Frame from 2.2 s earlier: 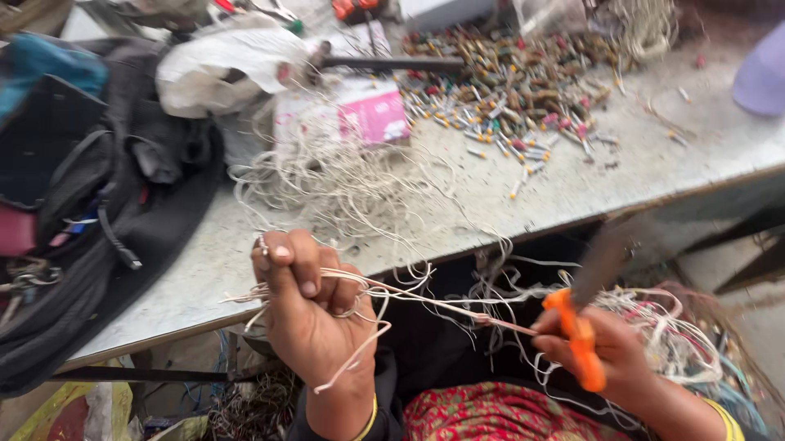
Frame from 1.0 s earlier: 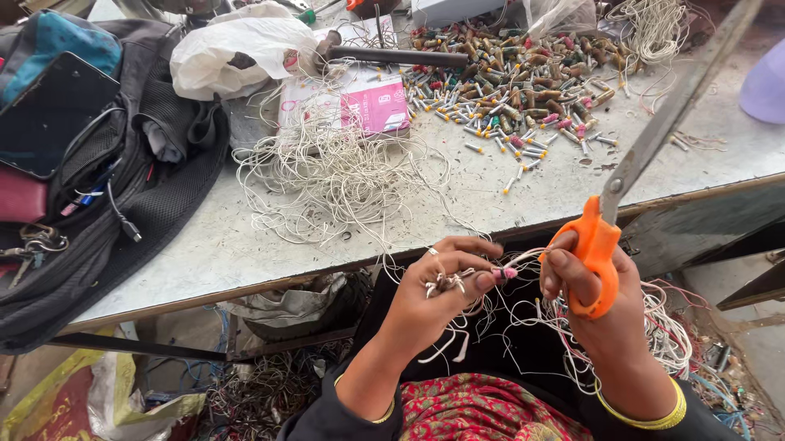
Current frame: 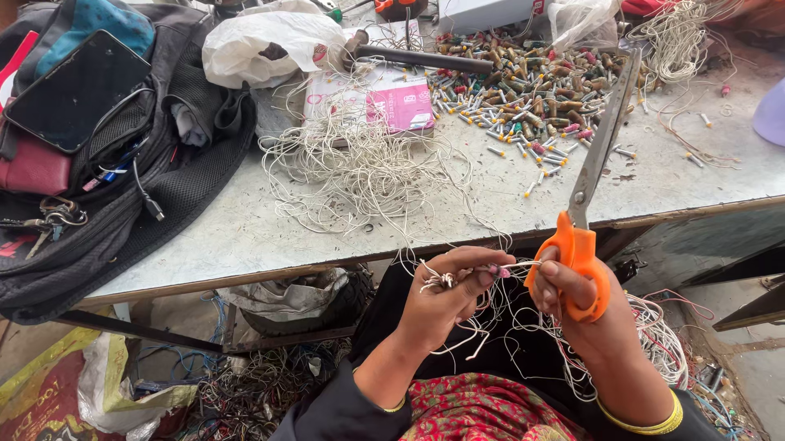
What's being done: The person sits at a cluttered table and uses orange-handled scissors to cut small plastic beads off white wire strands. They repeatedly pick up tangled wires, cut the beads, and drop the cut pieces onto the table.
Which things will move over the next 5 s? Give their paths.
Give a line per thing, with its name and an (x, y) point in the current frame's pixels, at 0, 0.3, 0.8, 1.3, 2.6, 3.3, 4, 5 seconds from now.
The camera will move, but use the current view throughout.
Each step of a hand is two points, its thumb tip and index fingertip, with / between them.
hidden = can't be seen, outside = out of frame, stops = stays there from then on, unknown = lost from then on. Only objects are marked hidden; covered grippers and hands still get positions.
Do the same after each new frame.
large orange-handled scissors: (579, 200) (541, 231) (545, 287) (557, 306) (566, 318) (562, 322) (575, 325) (574, 322)
bunch of white wire strands: (454, 279) (442, 273) (460, 277) (471, 294) (480, 296) (483, 295) (496, 302) (492, 302)
left hand: (489, 275)/(501, 254) (475, 267)/(488, 258) (489, 275)/(489, 275) (504, 298)/(507, 285) (525, 308)/(528, 309) (518, 297)/(524, 303) (536, 308)/(541, 316) (529, 309)/(539, 314)
right hand: (547, 264)/(543, 265) (521, 287)/(519, 285) (552, 354)/(578, 288) (554, 383)/(580, 304) (574, 394)/(589, 305) (555, 380)/(569, 341) (568, 394)/(591, 315) (566, 356)/(592, 323)

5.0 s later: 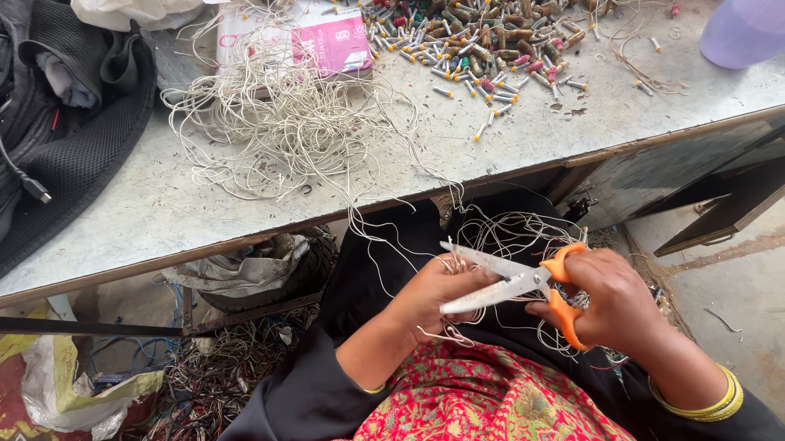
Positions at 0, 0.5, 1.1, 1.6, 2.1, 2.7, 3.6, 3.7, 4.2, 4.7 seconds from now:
large orange-handled scissors: (536, 279) (547, 271) (555, 260) (539, 271) (545, 258) (543, 261) (550, 267) (549, 266) (552, 271) (576, 187)
bunch of white wire strands: (454, 268) (459, 271) (447, 263) (462, 272) (455, 267) (458, 269) (472, 278) (473, 279) (479, 277) (521, 175)
tangle of white and colored wires: (583, 288) (583, 288) (583, 288) (583, 288) (583, 288) (583, 288) (583, 288) (583, 288) (583, 288) (647, 317)
left hand: (491, 272)/(501, 275) (489, 265)/(499, 280) (474, 248)/(487, 260) (500, 269)/(501, 251) (483, 254)/(500, 256) (491, 261)/(508, 255) (498, 267)/(511, 263) (503, 264)/(509, 264) (511, 257)/(523, 273) (563, 156)/(558, 171)
right hand: (529, 314)/(554, 278) (563, 329)/(566, 326) (546, 306)/(583, 251) (543, 326)/(545, 284) (547, 331)/(555, 259) (539, 331)/(564, 252) (552, 332)/(570, 283) (552, 329)/(565, 282) (552, 340)/(547, 283) (556, 257)/(557, 222)

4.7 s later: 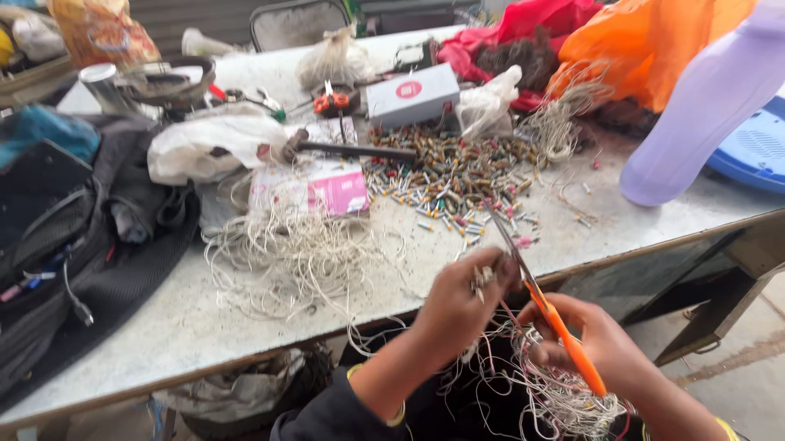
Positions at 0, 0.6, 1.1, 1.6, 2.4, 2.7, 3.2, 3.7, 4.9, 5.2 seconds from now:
large orange-handled scissors: (535, 289) (520, 233) (568, 320) (630, 280) (568, 318) (615, 306) (631, 204) (497, 269) (533, 346) (531, 358)
bunch of white wire strands: (481, 282) (460, 228) (430, 287) (355, 314) (392, 354) (480, 364) (395, 341) (392, 319) (449, 338) (447, 347)
tangle of white and colored wires: (562, 390) (545, 325) (541, 351) (558, 353) (521, 364) (528, 374) outside (451, 404) (494, 400) (494, 400)
left hand: (509, 267)/(510, 278) (478, 209)/(484, 234) (445, 250)/(466, 272) (310, 276)/(335, 293) (396, 313)/(405, 321) (516, 382)/(519, 350) (486, 329)/(473, 314) (427, 311)/(431, 301) (486, 343)/(489, 331) (484, 350)/(488, 342)
right hand: (526, 352)/(527, 320) (515, 268)/(518, 271) (554, 357)/(555, 328) (626, 316)/(622, 303) (526, 367)/(534, 374) (556, 353)/(562, 352) (558, 342)/(559, 351) (474, 329)/(465, 325) (524, 408)/(552, 348) (520, 408)/(554, 369)

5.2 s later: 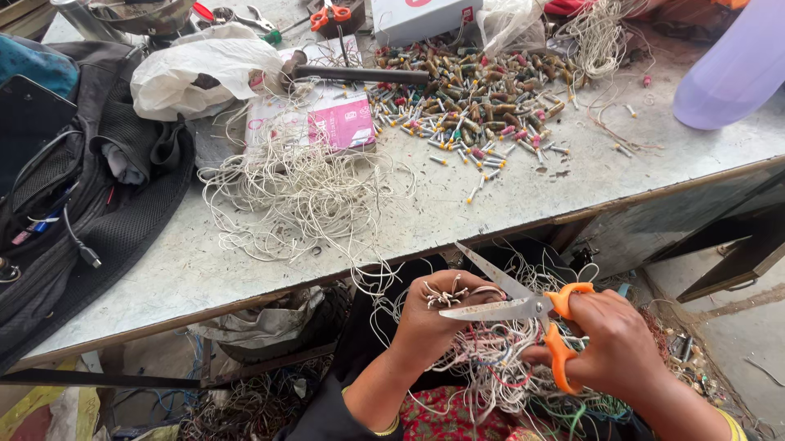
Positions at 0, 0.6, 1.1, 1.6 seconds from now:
large orange-handled scissors: (540, 306) (547, 305) (528, 294) (530, 296)
bunch of white wire strands: (450, 294) (429, 293) (418, 284) (431, 294)
left hand: (489, 299)/(493, 290) (460, 290)/(469, 284) (445, 277)/(451, 269) (471, 285)/(457, 263)
right hand: (524, 354)/(564, 318) (530, 374)/(541, 326) (521, 353)/(550, 294) (535, 360)/(536, 313)

